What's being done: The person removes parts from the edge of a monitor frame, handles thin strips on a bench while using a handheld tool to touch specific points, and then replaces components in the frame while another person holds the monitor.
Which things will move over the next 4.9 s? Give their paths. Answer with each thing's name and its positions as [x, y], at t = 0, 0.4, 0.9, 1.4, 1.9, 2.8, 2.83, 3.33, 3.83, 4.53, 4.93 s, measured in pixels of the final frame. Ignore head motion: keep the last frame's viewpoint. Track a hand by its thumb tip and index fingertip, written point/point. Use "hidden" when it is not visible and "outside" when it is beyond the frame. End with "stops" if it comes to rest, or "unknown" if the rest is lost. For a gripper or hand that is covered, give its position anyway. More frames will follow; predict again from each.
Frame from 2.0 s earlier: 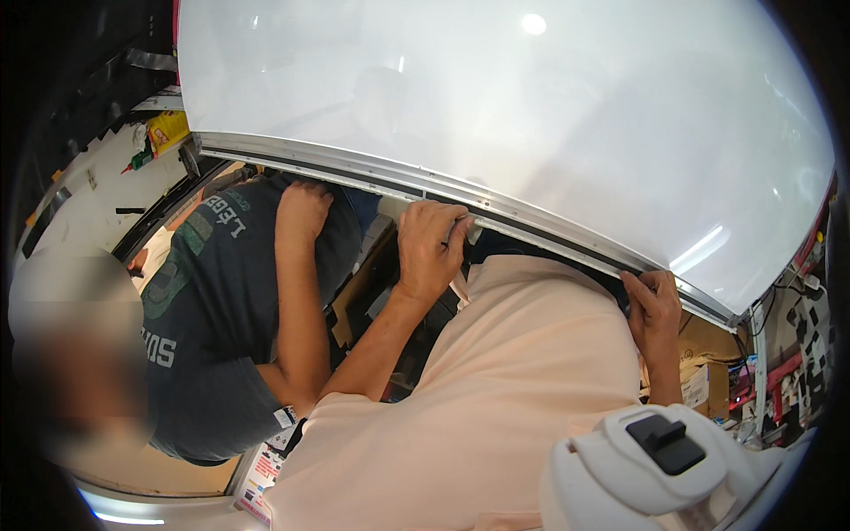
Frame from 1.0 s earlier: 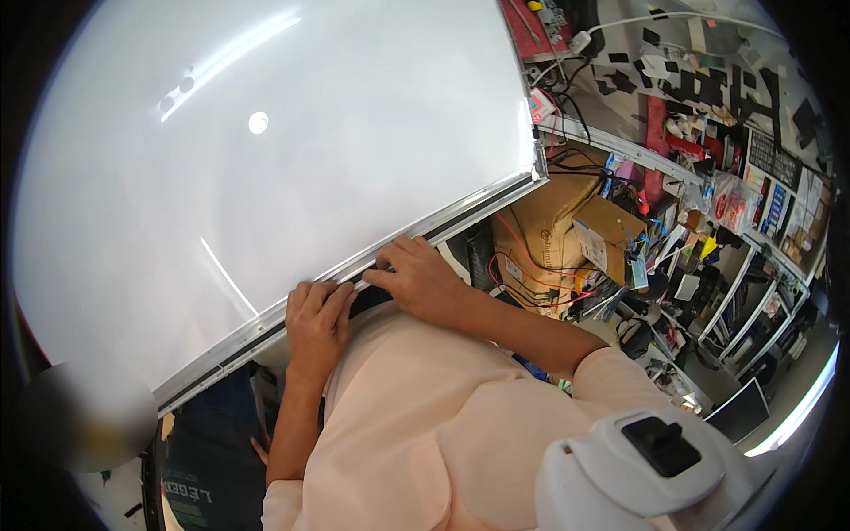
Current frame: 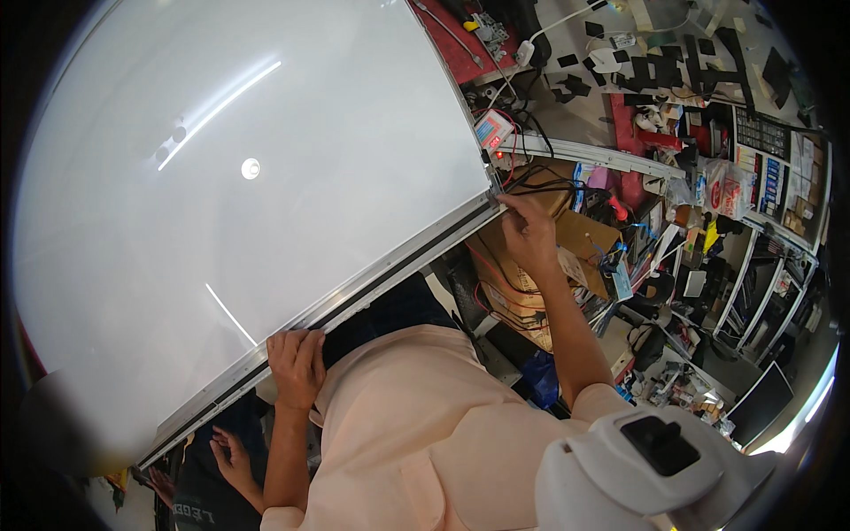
left hand: [318, 337]/[318, 332] [317, 336]/[315, 331] [316, 337]/[316, 331] [317, 338]/[317, 332] [317, 338]/[317, 332] [382, 259]/[385, 241] [408, 238]/[412, 222] [478, 232]/[473, 229] [471, 240]/[468, 232] [464, 245]/[470, 231] [464, 244]/[471, 229]
right hand: [509, 216]/[503, 198] [509, 208]/[501, 193] [509, 199]/[503, 196] [500, 199]/[502, 205] [505, 199]/[504, 205] [502, 197]/[498, 203] [502, 196]/[498, 202] [499, 203]/[493, 207] [498, 208]/[495, 208] [505, 200]/[504, 194] [502, 213]/[498, 204]

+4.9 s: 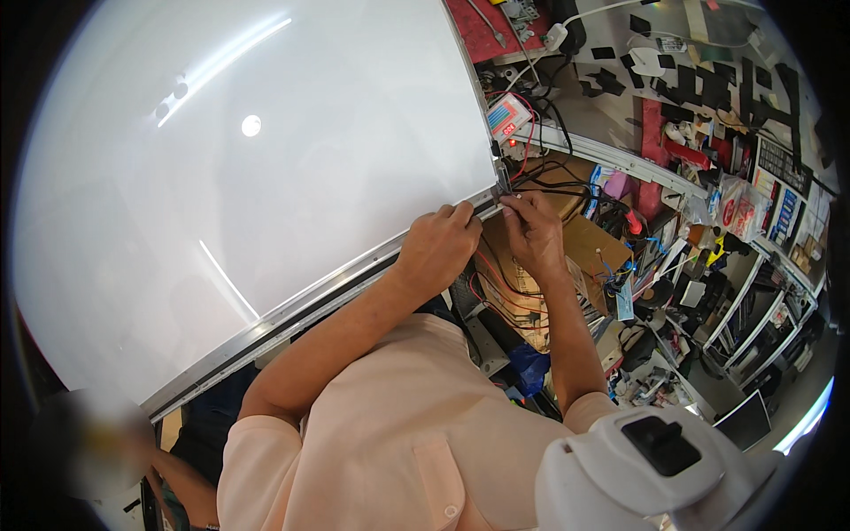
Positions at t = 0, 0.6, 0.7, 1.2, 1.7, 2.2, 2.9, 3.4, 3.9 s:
thin white LED strip: [375, 273] [366, 280] [358, 286] [355, 289] [339, 295] [337, 294] [323, 300] [317, 303] [315, 310]
left hand: [462, 240]/[471, 224] [460, 273]/[460, 262] [426, 309]/[423, 295] [317, 314]/[334, 308] [328, 308]/[335, 299] [323, 304]/[333, 299] [259, 330]/[275, 328] [261, 337]/[272, 334] [298, 337]/[304, 345]
right hand: [508, 210]/[504, 199] [504, 205]/[505, 198] [505, 206]/[505, 198] [443, 248]/[436, 236] [392, 276]/[374, 273] [392, 273]/[370, 273] [393, 266]/[373, 268] [395, 269]/[371, 269] [377, 276]/[362, 270]

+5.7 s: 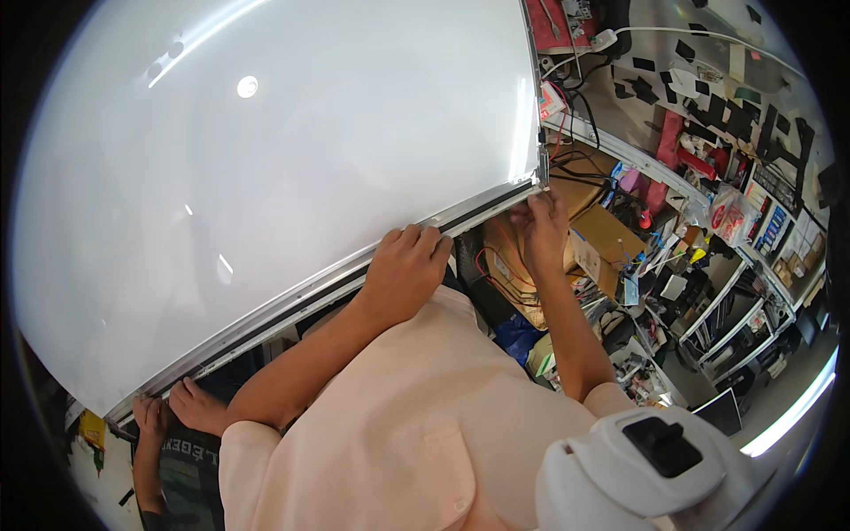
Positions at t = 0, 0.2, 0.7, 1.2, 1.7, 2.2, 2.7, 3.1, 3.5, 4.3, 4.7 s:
thin white LED strip: [364, 280] [362, 278] [359, 280] [353, 273] [357, 271] [357, 275] [358, 271] [357, 263] [354, 258] [346, 256] [367, 249]
left hand: [428, 261]/[442, 240] [428, 260]/[442, 240] [443, 284]/[431, 267] [340, 280]/[355, 281] [356, 274]/[364, 273] [355, 272]/[365, 269] [356, 269]/[366, 266] [349, 273]/[360, 264] [345, 268]/[356, 258] [344, 259]/[354, 249] [344, 259]/[355, 250]
right hand: [528, 197]/[537, 183] [503, 213]/[510, 194] [464, 223]/[468, 211] [467, 214]/[471, 206] [451, 247]/[456, 242] [398, 270]/[382, 266] [397, 266]/[383, 264] [387, 253]/[385, 249] [370, 251]/[375, 241] [366, 249]/[371, 238] [368, 251]/[371, 247]

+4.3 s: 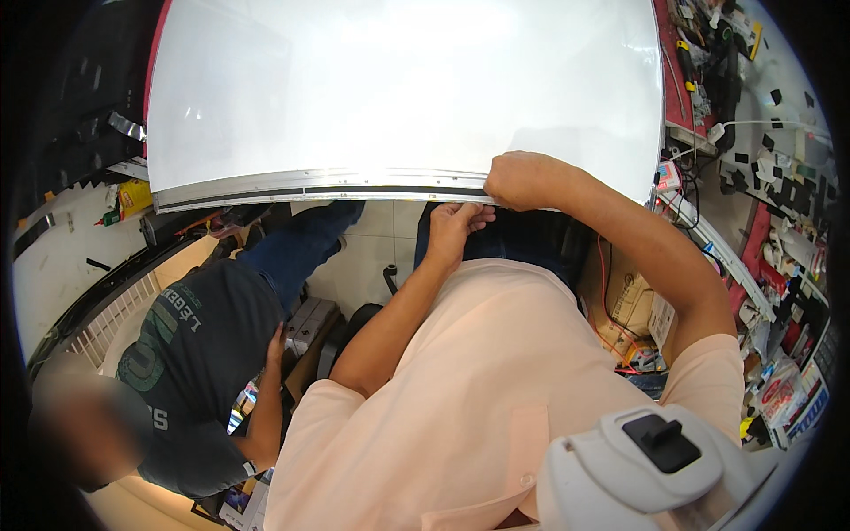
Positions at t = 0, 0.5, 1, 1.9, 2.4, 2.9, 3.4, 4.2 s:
thin white LED strip: [482, 199] [501, 203] [494, 204] [511, 199] [484, 199] [489, 195] [493, 190] [498, 191]
slim metal pry tool: [675, 85] [675, 85] [675, 85] [675, 85] [677, 79] [677, 127] [524, 224] [523, 245]
left hand: [477, 203]/[487, 204] [478, 202]/[488, 205] [481, 199]/[490, 207] [463, 191]/[465, 200] [475, 197]/[482, 207] [490, 192]/[497, 199] [495, 186]/[503, 193] [496, 186]/[503, 193]
right hand: [503, 198]/[510, 194] [503, 200]/[507, 200] [505, 202]/[506, 200] [685, 154]/[688, 146] [674, 89]/[674, 87] [676, 123]/[669, 120] [537, 211]/[534, 205] [526, 218]/[520, 214]

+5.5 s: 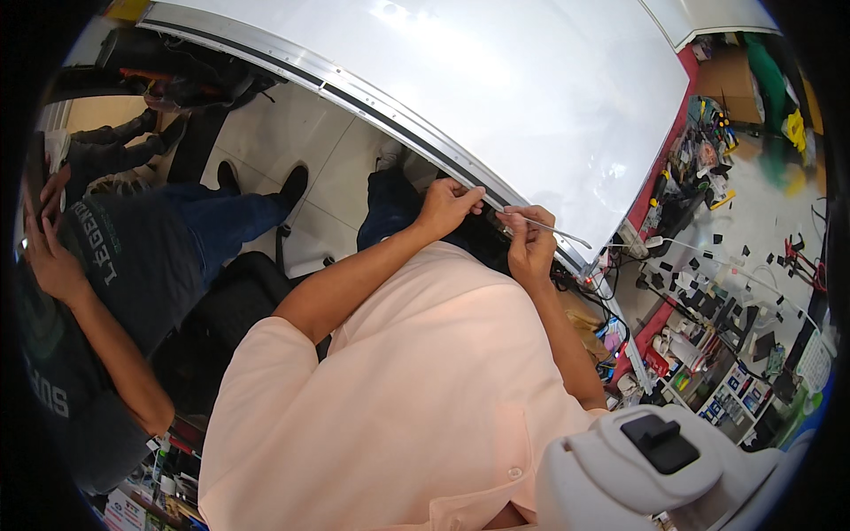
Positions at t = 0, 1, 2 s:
slim metal pry tool: [546, 228] [521, 224] [513, 230]
right hand: [515, 217]/[516, 213] [500, 211]/[502, 207] [496, 211]/[497, 208]

